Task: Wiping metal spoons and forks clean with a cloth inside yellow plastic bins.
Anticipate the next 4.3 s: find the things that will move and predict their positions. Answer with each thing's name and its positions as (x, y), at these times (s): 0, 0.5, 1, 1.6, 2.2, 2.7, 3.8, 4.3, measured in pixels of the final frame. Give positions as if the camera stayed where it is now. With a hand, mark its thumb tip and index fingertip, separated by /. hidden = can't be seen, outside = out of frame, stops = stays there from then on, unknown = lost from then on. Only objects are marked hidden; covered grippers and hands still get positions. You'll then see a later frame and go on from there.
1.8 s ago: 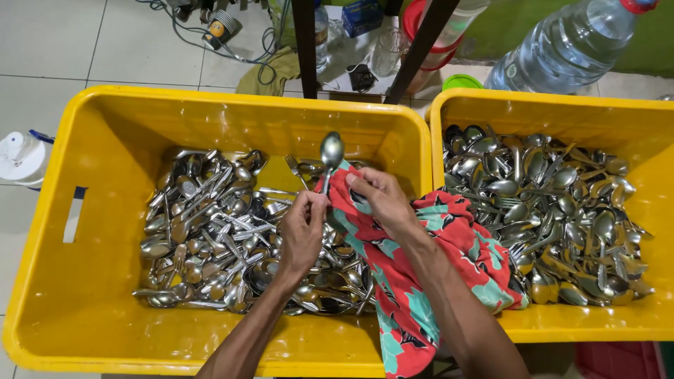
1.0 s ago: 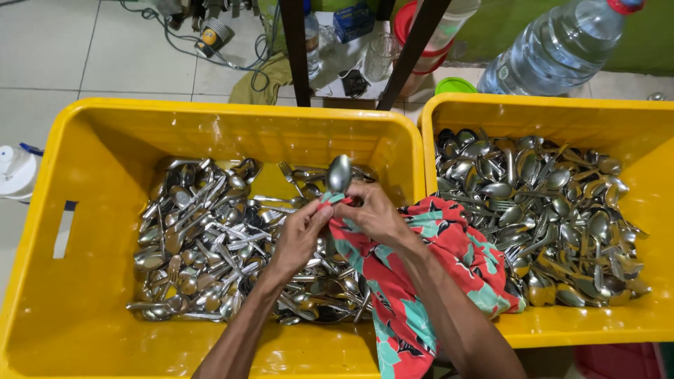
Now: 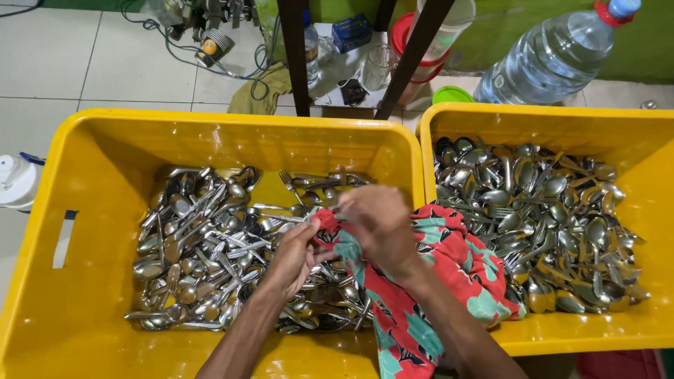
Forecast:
metal spoon: (339, 232) (320, 280) (350, 219) (366, 207) (374, 202) (391, 199) (293, 193) (312, 199)
left hand: (315, 220)/(326, 222) (314, 223)/(322, 221) (330, 222)/(343, 221) (349, 236)/(369, 239) (354, 240)/(371, 250) (359, 254)/(365, 268) (294, 199)/(314, 202) (312, 211)/(324, 208)
right hand: (345, 204)/(344, 206) (321, 312)/(323, 309) (348, 205)/(358, 219) (371, 181)/(380, 201) (387, 174)/(391, 191) (424, 156)/(418, 165) (340, 215)/(325, 207) (349, 195)/(348, 185)

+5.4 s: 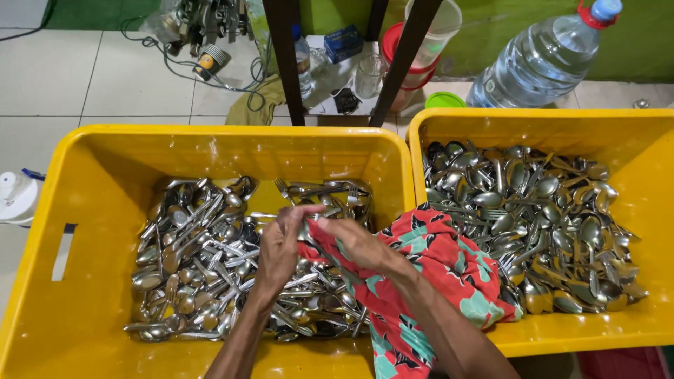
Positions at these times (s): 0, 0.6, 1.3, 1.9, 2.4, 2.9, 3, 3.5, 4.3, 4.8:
red and teal floral cloth: (427, 276) (425, 281) (419, 279) (399, 269) (406, 267) (419, 267) (420, 268) (412, 269) (408, 269) (403, 268)
metal spoon: (305, 223) (234, 211) hidden hidden hidden hidden hidden hidden hidden hidden
metal spoon: hidden hidden hidden hidden hidden hidden hidden hidden (244, 196) (307, 230)
left hand: (293, 211)/(318, 214) (202, 190)/(228, 188) (277, 197)/(290, 204) (198, 214)/(198, 209) (233, 223)/(233, 219) (224, 217)/(226, 218) (219, 209)/(222, 205) (219, 183)/(217, 181) (235, 188)/(231, 191) (272, 196)/(277, 205)
right hand: (323, 228)/(321, 249) (312, 255)/(323, 266) (308, 226)/(304, 223) (336, 197)/(327, 187) (338, 194)/(332, 187) (339, 198)/(333, 197) (338, 199)/(335, 201) (335, 199)/(336, 200) (337, 202)/(345, 193) (318, 221)/(318, 213)

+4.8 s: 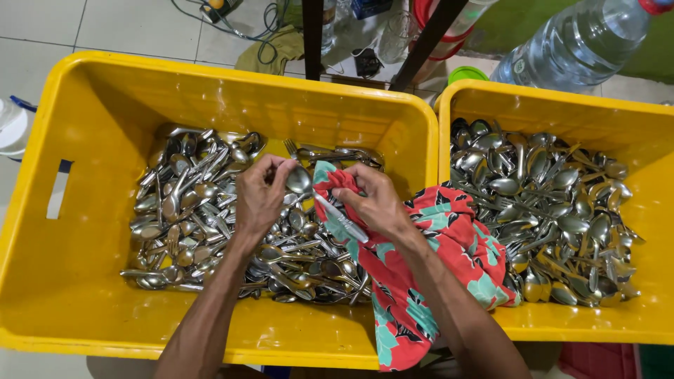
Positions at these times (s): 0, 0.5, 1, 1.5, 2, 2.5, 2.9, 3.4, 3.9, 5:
red and teal floral cloth: (419, 253) (427, 260) (429, 261) (425, 263) (430, 264) (428, 260) (433, 262) (432, 260) (425, 264) (429, 252)
metal spoon: (321, 202) (325, 199) (265, 184) (313, 214) (290, 199) (316, 211) (302, 200) (355, 140) (273, 173) (315, 196)
left hand: (289, 161)/(292, 171) (302, 168)/(303, 179) (224, 146)/(228, 151) (284, 167)/(287, 174) (263, 156)/(268, 164) (298, 169)/(299, 176) (277, 159)/(280, 167) (343, 218)/(349, 224) (268, 169)/(288, 173) (303, 196)/(324, 209)
right hand: (335, 194)/(335, 185) (319, 204)/(329, 219) (325, 222)/(326, 239) (344, 192)/(358, 216) (321, 229)/(315, 242) (336, 198)/(334, 218) (320, 223)/(338, 237) (364, 173)/(361, 185) (330, 206)/(332, 220) (371, 151)/(367, 150)

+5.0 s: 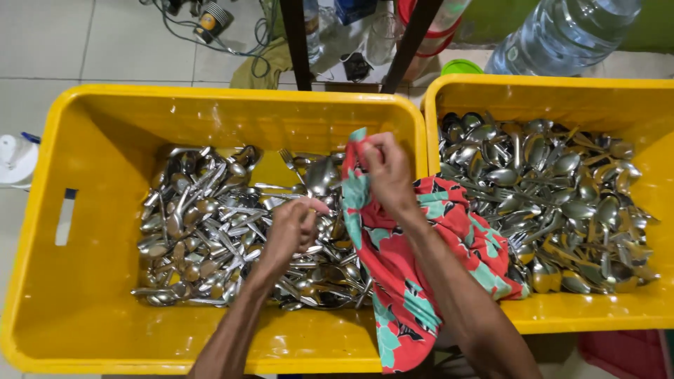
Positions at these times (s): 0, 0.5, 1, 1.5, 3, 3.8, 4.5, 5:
metal spoon: (314, 198) (299, 184) (280, 173) (289, 173) (314, 198) (319, 197) (302, 180) (332, 192)
left hand: (302, 199)/(323, 210) (291, 192)/(308, 198) (278, 182)/(295, 188) (285, 183)/(301, 191) (308, 202)/(322, 216) (312, 204)/(322, 213) (298, 191)/(312, 197) (323, 204)/(334, 217)
right hand: (364, 150)/(361, 149) (352, 160)/(351, 146) (333, 206)/(332, 203) (326, 201)/(319, 199) (322, 175)/(322, 179) (327, 172)/(325, 174) (356, 161)/(353, 166) (344, 165)/(335, 157)

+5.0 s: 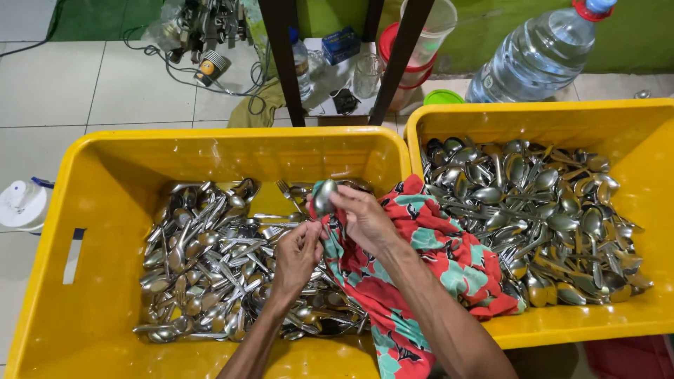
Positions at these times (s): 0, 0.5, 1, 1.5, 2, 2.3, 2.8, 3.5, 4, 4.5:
red and teal floral cloth: (421, 263) (422, 265) (424, 265) (420, 264) (419, 265) (415, 268) (414, 268) (407, 265) (413, 266) (414, 266)
metal spoon: (320, 216) (322, 215) (320, 230) (315, 223) (296, 228) (295, 233) (257, 237) (220, 206) (303, 220) hidden
left hand: (313, 228)/(325, 240) (315, 227)/(329, 241) (314, 224)/(322, 231) (310, 217)/(310, 230) (295, 206)/(314, 199) (293, 207)/(312, 217) (236, 204)/(254, 213) (224, 199)/(246, 197) (294, 227)/(304, 216) (361, 187)/(346, 131)
right hand: (329, 189)/(321, 182) (328, 196)/(337, 204) (321, 204)/(320, 199) (323, 203)/(322, 209) (305, 238)/(310, 229) (303, 235)/(302, 240) (287, 245)/(295, 264) (310, 227)/(301, 238) (317, 196)/(322, 196) (317, 220)/(306, 197)

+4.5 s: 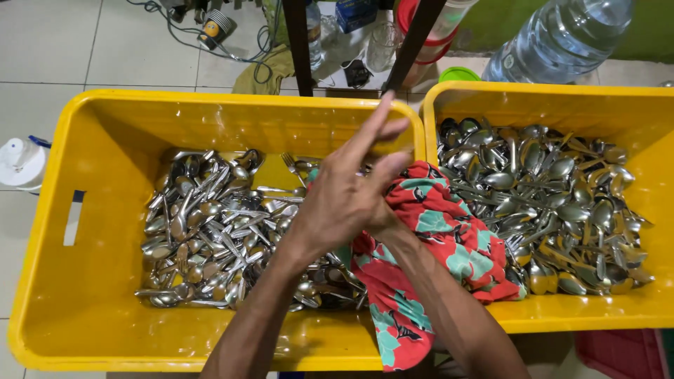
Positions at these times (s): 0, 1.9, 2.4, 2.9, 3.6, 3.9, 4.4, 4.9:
red and teal floral cloth: (432, 251) (576, 277) (480, 231) (477, 229) (485, 233) (485, 244) (480, 238) (466, 234)
metal spoon: hidden hidden (359, 136) (352, 140) (345, 146) hidden hidden hidden
metal spoon: hidden hidden hidden hidden hidden hidden (297, 161) (317, 165)
left hand: (389, 164)/(376, 103) (585, 333)/(601, 307) unknown
right hand: (331, 197)/(321, 173) (665, 152)/(662, 94) (370, 142)/(378, 139) (363, 146)/(369, 143) (365, 146)/(360, 152) (360, 159)/(356, 152) (346, 146)/(345, 140) (329, 162)/(326, 160)

